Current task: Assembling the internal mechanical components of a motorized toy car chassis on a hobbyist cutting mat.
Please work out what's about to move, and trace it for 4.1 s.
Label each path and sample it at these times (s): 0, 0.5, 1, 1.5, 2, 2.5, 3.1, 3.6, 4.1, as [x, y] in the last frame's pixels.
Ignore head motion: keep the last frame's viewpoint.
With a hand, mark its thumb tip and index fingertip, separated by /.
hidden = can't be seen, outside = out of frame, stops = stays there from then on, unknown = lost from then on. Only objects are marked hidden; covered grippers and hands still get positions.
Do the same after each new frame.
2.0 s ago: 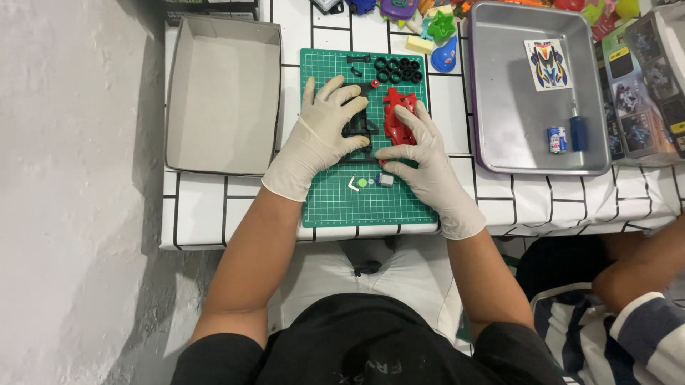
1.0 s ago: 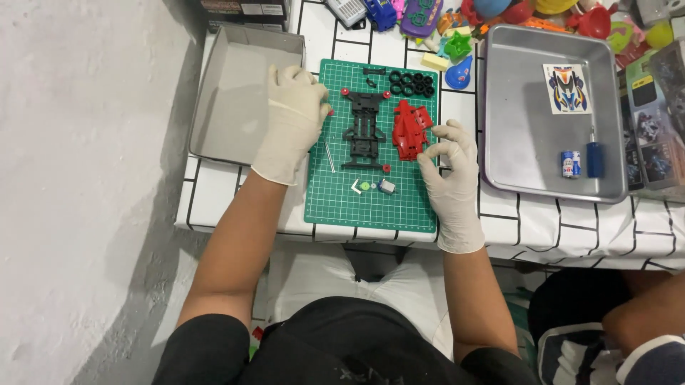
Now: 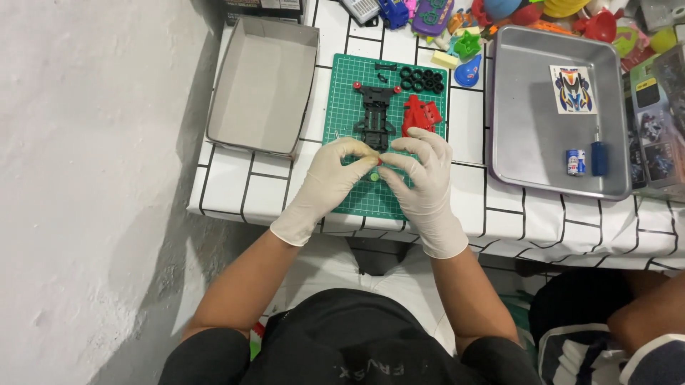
small red roller: [379, 160] [377, 153] [351, 159] [350, 158] [352, 158] [352, 158] hidden hidden hidden
left hand: [382, 160]/[380, 157] [369, 133]/[370, 108] [364, 133]/[370, 115] [363, 134]/[369, 120] [342, 84]/[346, 74] [316, 108]/[310, 86] [366, 143]/[365, 125] [388, 160]/[386, 143] [389, 157]/[387, 138]
right hand: [377, 164]/[383, 154] [375, 153]/[379, 142] [350, 155]/[351, 148] [348, 158]/[350, 149] [374, 134]/[369, 121] [351, 133]/[348, 129] [372, 126]/[374, 125] [400, 156]/[402, 156] [396, 157]/[398, 158]

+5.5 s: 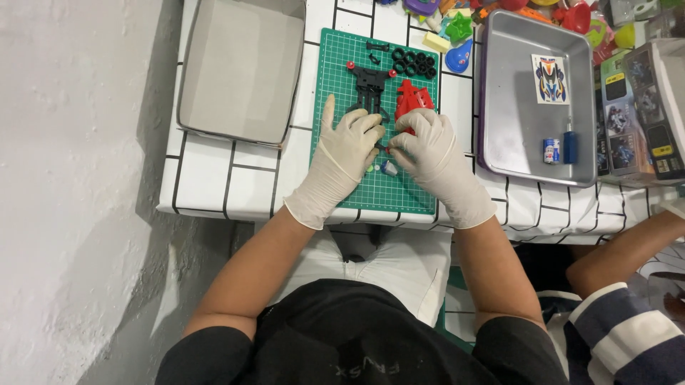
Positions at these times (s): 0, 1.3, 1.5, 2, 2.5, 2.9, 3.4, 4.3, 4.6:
left hand: [387, 147]/[383, 130] [387, 148]/[383, 130] [386, 146]/[383, 131] [385, 146]/[382, 130] [386, 146]/[383, 128] [388, 145]/[383, 129] [366, 141]/[367, 104] [329, 144]/[321, 132] [367, 160]/[366, 155]
right hand: [392, 145]/[396, 147] [395, 148]/[393, 146] [395, 151]/[398, 145] [395, 149]/[394, 146] [396, 151]/[398, 148] [396, 150]/[400, 146] [394, 127]/[388, 112] [343, 118]/[343, 114] [368, 152]/[366, 148]

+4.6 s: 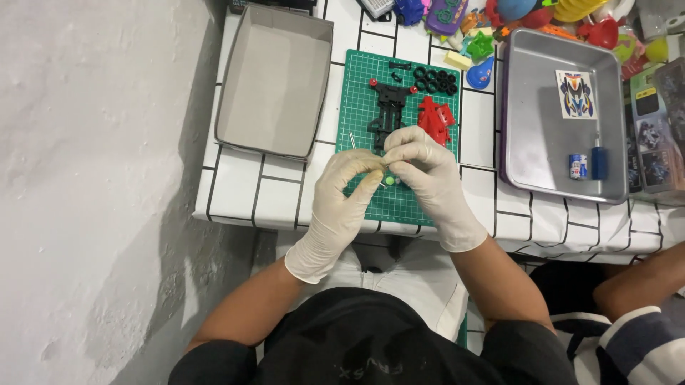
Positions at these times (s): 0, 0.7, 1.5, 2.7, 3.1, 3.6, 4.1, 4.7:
left hand: [385, 172]/[385, 168] [390, 185]/[387, 183] [360, 178]/[340, 144] [341, 162]/[344, 145] stops
right hand: [387, 166]/[385, 161] [383, 189]/[385, 178] [370, 156]/[370, 150] [364, 159]/[364, 153] [364, 158]/[365, 156] [368, 159]/[369, 156] stops

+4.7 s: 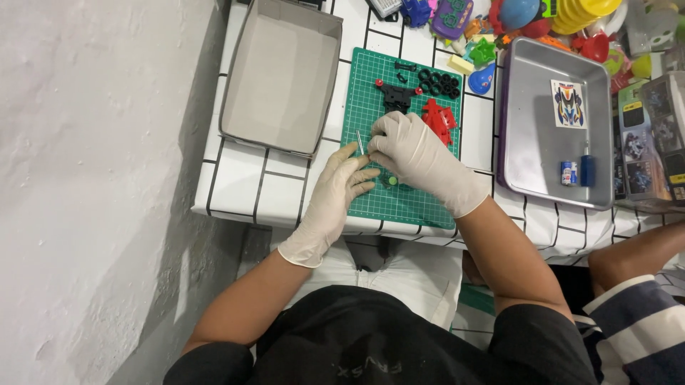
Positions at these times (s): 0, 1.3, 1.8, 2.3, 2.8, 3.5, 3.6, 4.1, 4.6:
black rubber tire: [424, 75] [424, 75] [437, 72] [453, 69] [449, 68] [450, 75] [452, 76] [452, 80] [449, 81]
black wheel hub: hidden hidden [455, 93] [484, 75] [458, 76] [456, 77] [456, 78] [455, 81] [451, 82]
left hand: [354, 159]/[355, 143] [413, 150]/[419, 134] [439, 89]/[434, 83] [456, 74]/[456, 73] [446, 69]/[449, 53] [457, 79]/[456, 62] [455, 77]/[455, 61] [459, 81]/[461, 66] [456, 80]/[461, 69]
right hand: [374, 156]/[378, 154] [468, 75]/[473, 76] [449, 94]/[453, 89] [477, 81]/[492, 59] [454, 83]/[469, 66] [450, 83]/[464, 63] [449, 84]/[464, 64] [446, 87]/[456, 71] [441, 89]/[450, 80]

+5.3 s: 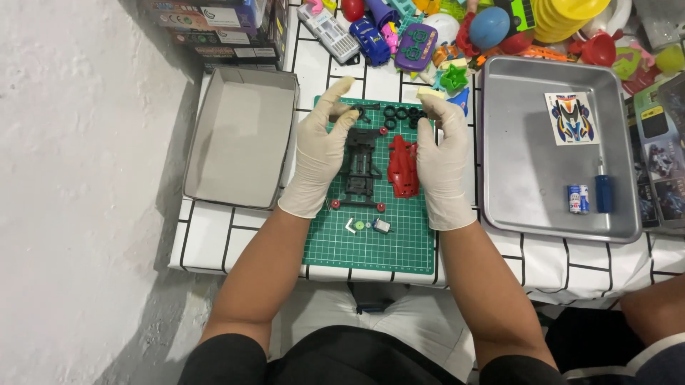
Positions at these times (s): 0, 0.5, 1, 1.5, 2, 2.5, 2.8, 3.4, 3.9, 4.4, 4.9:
black rubber tire: [356, 112] [378, 125] [339, 111] hidden hidden hidden hidden hidden hidden hidden hidden
black wheel hub: [356, 112] [380, 125] [339, 111] hidden hidden hidden hidden hidden hidden hidden hidden
black rubber tire: [390, 123] [390, 123] [390, 123] [405, 121] [397, 121] [388, 121] [390, 117] [393, 108] [374, 113] [391, 117] [391, 122]
black wheel hub: hidden hidden hidden [437, 115] [449, 107] [442, 108] [439, 110] [419, 112] [390, 130] [396, 123] [396, 122]
left hand: [356, 110]/[349, 84] [378, 127]/[379, 117] [336, 113]/[340, 104] [404, 118]/[409, 115] [417, 120]/[415, 119] [387, 119]/[382, 117] [390, 121]/[383, 116] [388, 103]/[398, 97] [368, 112]/[379, 96] [386, 122]/[387, 107] [395, 128]/[392, 108]
right hand: [421, 121]/[423, 98] [381, 140]/[381, 118] [418, 133]/[414, 122] [435, 120]/[444, 99] [447, 114]/[460, 93] [441, 114]/[449, 96] [435, 117]/[443, 100] [417, 118]/[424, 101] [383, 136]/[390, 120] [390, 128]/[399, 114] [389, 130]/[400, 107]

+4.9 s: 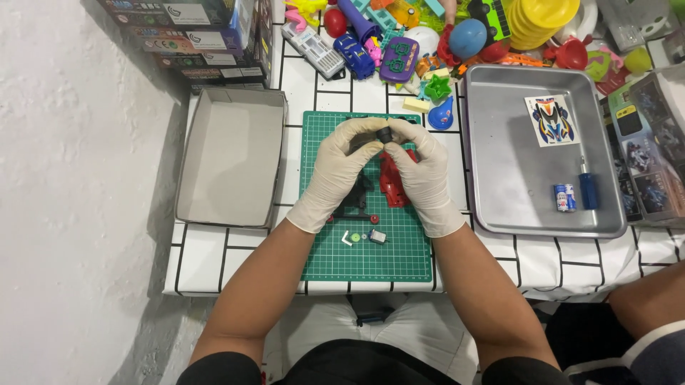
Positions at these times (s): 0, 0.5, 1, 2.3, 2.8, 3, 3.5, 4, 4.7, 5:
black rubber tire: hidden hidden hidden [381, 125] [366, 127] [365, 128] [372, 131] [375, 134] stops
black wheel hub: hidden hidden hidden hidden [413, 123] [411, 116] [378, 134] stops
left hand: [386, 141]/[382, 122] [385, 142]/[385, 124] [379, 134]/[381, 120] [373, 127]/[372, 122] [367, 138]/[367, 115] [365, 137]/[367, 114] [375, 137]/[375, 113] [378, 140]/[378, 117] [379, 138]/[378, 119] [377, 138]/[378, 123]
right hand: [381, 143]/[390, 120] [384, 144]/[393, 126] [381, 141]/[390, 120] [416, 127]/[411, 116] [410, 126]/[412, 115] [410, 120]/[416, 106] [376, 138]/[379, 126] [376, 140]/[382, 127] [376, 142]/[386, 120] [376, 143]/[385, 122]

